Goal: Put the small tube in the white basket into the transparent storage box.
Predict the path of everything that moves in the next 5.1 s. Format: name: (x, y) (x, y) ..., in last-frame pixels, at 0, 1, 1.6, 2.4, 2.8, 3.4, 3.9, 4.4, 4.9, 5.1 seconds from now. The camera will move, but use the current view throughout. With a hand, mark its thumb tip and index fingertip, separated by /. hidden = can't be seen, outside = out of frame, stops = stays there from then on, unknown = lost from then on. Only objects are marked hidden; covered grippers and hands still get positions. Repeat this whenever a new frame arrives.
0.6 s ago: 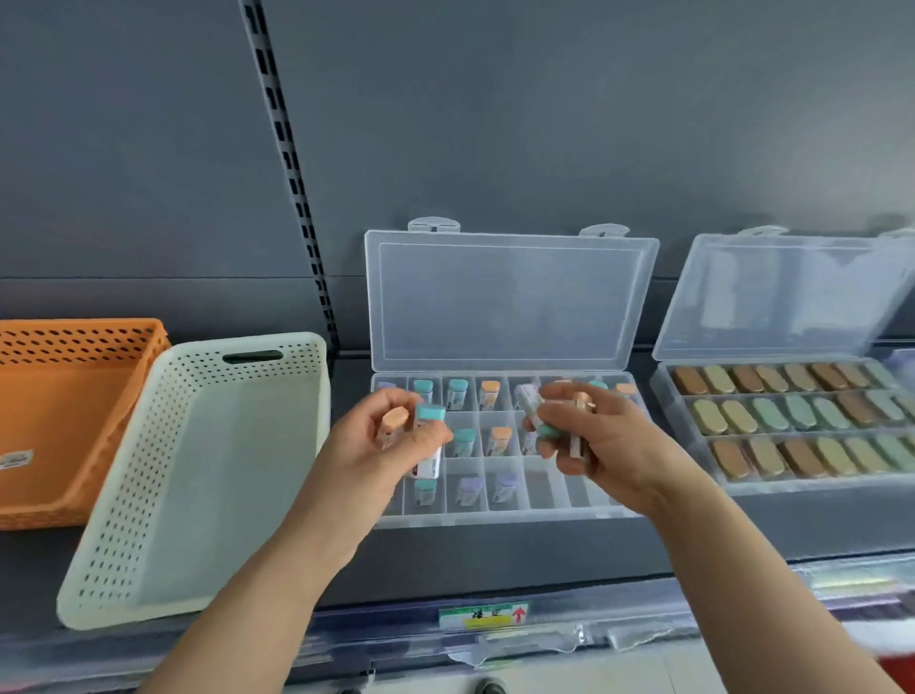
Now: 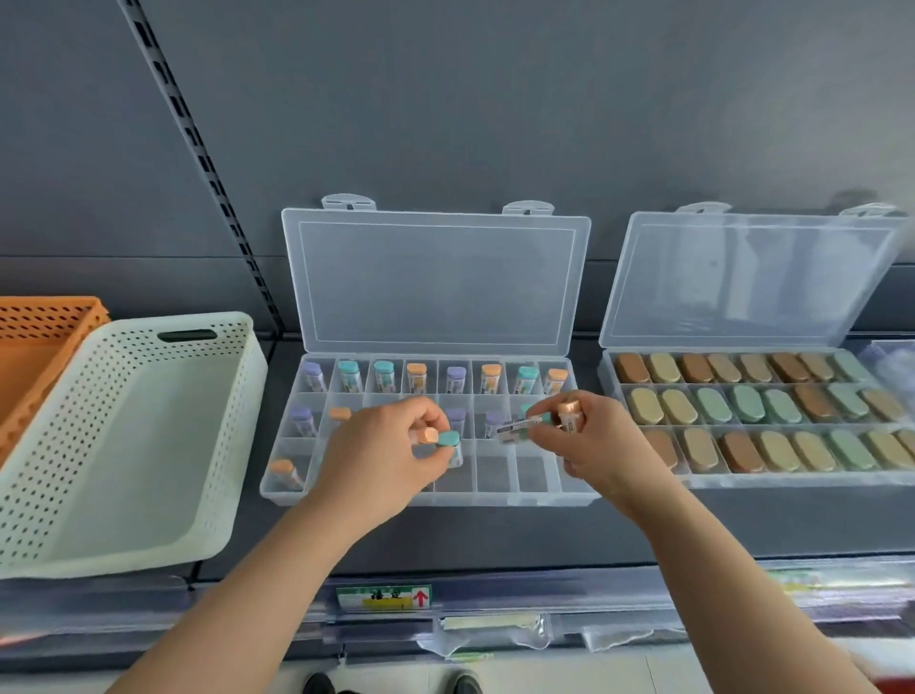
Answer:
white perforated basket: (126, 441) (126, 441) (126, 441) (126, 441) (126, 441) (126, 441) (126, 441) (164, 440) (140, 387) (35, 356)
small tube with teal cap: (450, 446) (453, 472) stops
small tube with teal cap: (523, 425) (494, 471) stops
small tube with orange cap: (425, 436) (433, 452) (477, 422) (519, 457) (537, 472) stops
small tube with orange cap: (569, 416) hidden (588, 421) (599, 431) (590, 442) (580, 475) (560, 481) (538, 488) stops
left hand: (454, 444)/(445, 438) (469, 470)/(458, 433) (482, 395)/(504, 402) (553, 451)/(549, 437) (555, 460)/(545, 440) (539, 450)/(528, 419) (384, 446)/(378, 421) (19, 504)/outside outside outside
right hand: (528, 423)/(527, 414) (489, 463)/(489, 437) (585, 406)/(554, 407) (594, 425)/(597, 414) (585, 432)/(588, 428) (573, 462)/(564, 446) (431, 423)/(434, 390) (189, 425)/(220, 423) (198, 407)/(161, 399) (70, 351)/(83, 310)

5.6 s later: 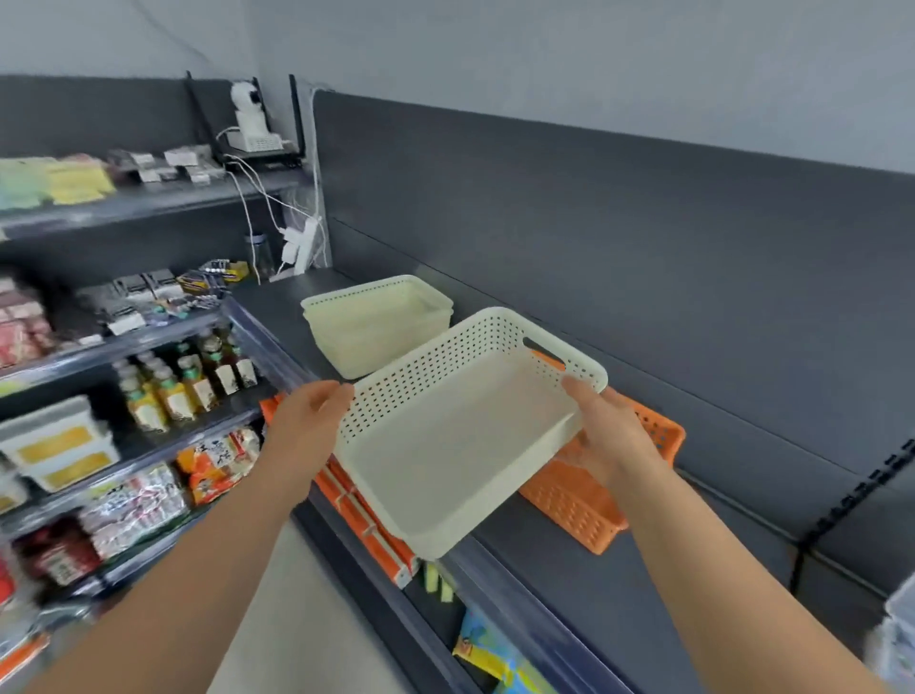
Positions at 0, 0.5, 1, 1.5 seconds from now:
white perforated basket: (460, 426) (339, 288) (382, 262) (380, 312)
left hand: (358, 377)/(358, 390) (238, 273)/(243, 258) (309, 268)/(301, 245) (312, 283)/(299, 287)
right hand: (564, 379)/(564, 377) (387, 286)/(403, 270) (410, 243)/(417, 219) (410, 283)/(419, 278)

